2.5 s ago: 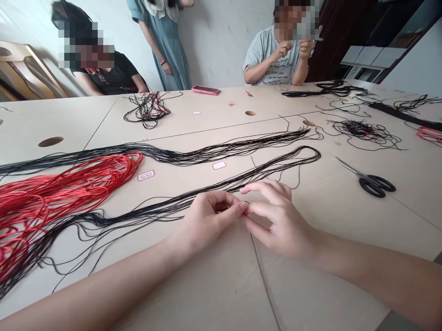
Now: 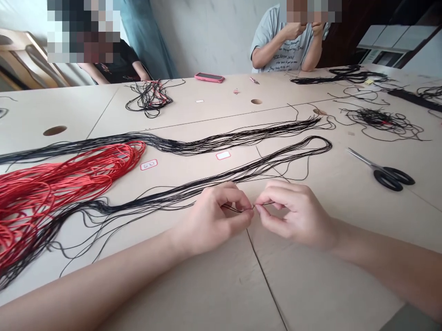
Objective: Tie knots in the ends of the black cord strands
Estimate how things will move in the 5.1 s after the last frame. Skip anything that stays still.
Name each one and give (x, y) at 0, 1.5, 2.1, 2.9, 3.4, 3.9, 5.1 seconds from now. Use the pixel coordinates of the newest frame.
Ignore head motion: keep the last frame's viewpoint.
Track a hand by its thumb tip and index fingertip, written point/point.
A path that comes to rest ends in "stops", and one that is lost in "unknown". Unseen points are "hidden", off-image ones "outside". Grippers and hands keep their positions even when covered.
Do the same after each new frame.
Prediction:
single black cord strand: (251, 213) (255, 200) (259, 206) (258, 214) (256, 211) (253, 221) (254, 202)
left hand: (250, 213)/(250, 221) (252, 202)/(249, 209) (250, 205)/(250, 210) (249, 214)/(252, 220) (247, 214)/(253, 214) (249, 216)/(250, 218) (252, 194)/(245, 207)
right hand: (261, 208)/(261, 214) (263, 204)/(280, 216) (260, 203)/(261, 211) (260, 215)/(268, 224) (263, 210)/(263, 214) (261, 219)/(262, 222) (266, 215)/(285, 224)

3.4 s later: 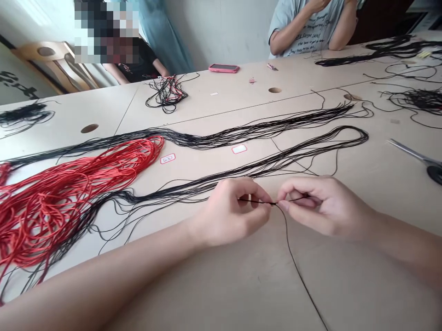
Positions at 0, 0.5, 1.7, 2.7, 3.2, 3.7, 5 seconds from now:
single black cord strand: (278, 206) (274, 216) (277, 197) (220, 117) hidden outside (229, 84)
left hand: (268, 209)/(275, 209) (270, 211)/(271, 213) (274, 189)/(266, 202) unknown
right hand: (285, 206)/(285, 210) (283, 215)/(284, 218) (289, 212)/(312, 223) (257, 145)/(303, 150) unknown

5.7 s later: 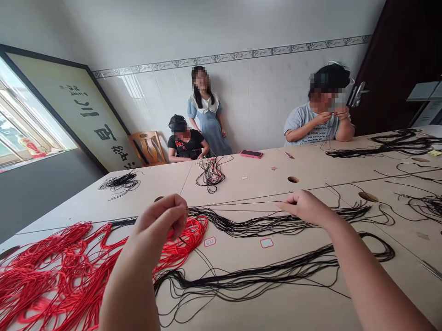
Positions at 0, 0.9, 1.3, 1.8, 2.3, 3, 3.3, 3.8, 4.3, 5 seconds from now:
single black cord strand: (231, 203) (246, 233) (249, 230) (250, 227) (255, 228) (247, 222) (247, 220) (254, 222) (257, 225) (248, 209)
left hand: (186, 212)/(182, 226) (247, 225)/(242, 238) (250, 225)/(243, 237) (251, 220)/(243, 232) (247, 226)/(246, 237) (243, 214)/(240, 227) (245, 216)/(243, 230) (253, 222)/(250, 235) (253, 220)/(253, 233) (245, 204)/(253, 212)
right hand: (279, 207)/(299, 211) (248, 224)/(249, 233) (250, 218)/(258, 230) (252, 210)/(275, 217) (263, 216)/(285, 215) (252, 225)/(253, 223) (252, 221)/(251, 229) (255, 213)/(280, 224) (259, 212)/(279, 219) (254, 212)/(244, 209)

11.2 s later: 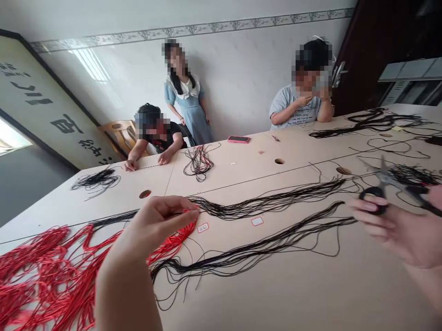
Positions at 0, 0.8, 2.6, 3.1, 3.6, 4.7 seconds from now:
single black cord strand: (198, 221) (211, 227) (190, 213) hidden hidden (231, 209)
black-handled scissors: (392, 187) (390, 188) (436, 188) (407, 203) (379, 217) (379, 217)
left hand: (202, 214)/(197, 223) (212, 206)/(207, 215) (187, 205)/(181, 213) unknown
right hand: (439, 190)/(392, 200) (418, 186)/(379, 193) (432, 189)/(407, 204) unknown

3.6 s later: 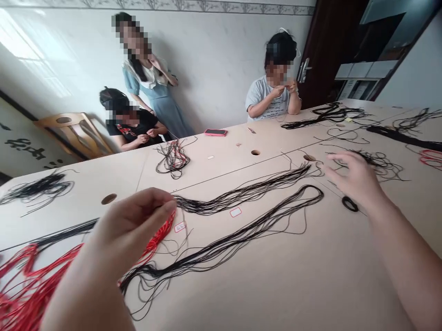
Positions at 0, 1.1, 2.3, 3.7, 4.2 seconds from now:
single black cord strand: hidden (199, 208) (203, 216) (200, 197) (187, 207)
right hand: (328, 167)/(330, 159) (209, 212)/(206, 212) (209, 214)/(209, 223) (215, 186)/(219, 188) (203, 211)/(207, 212)

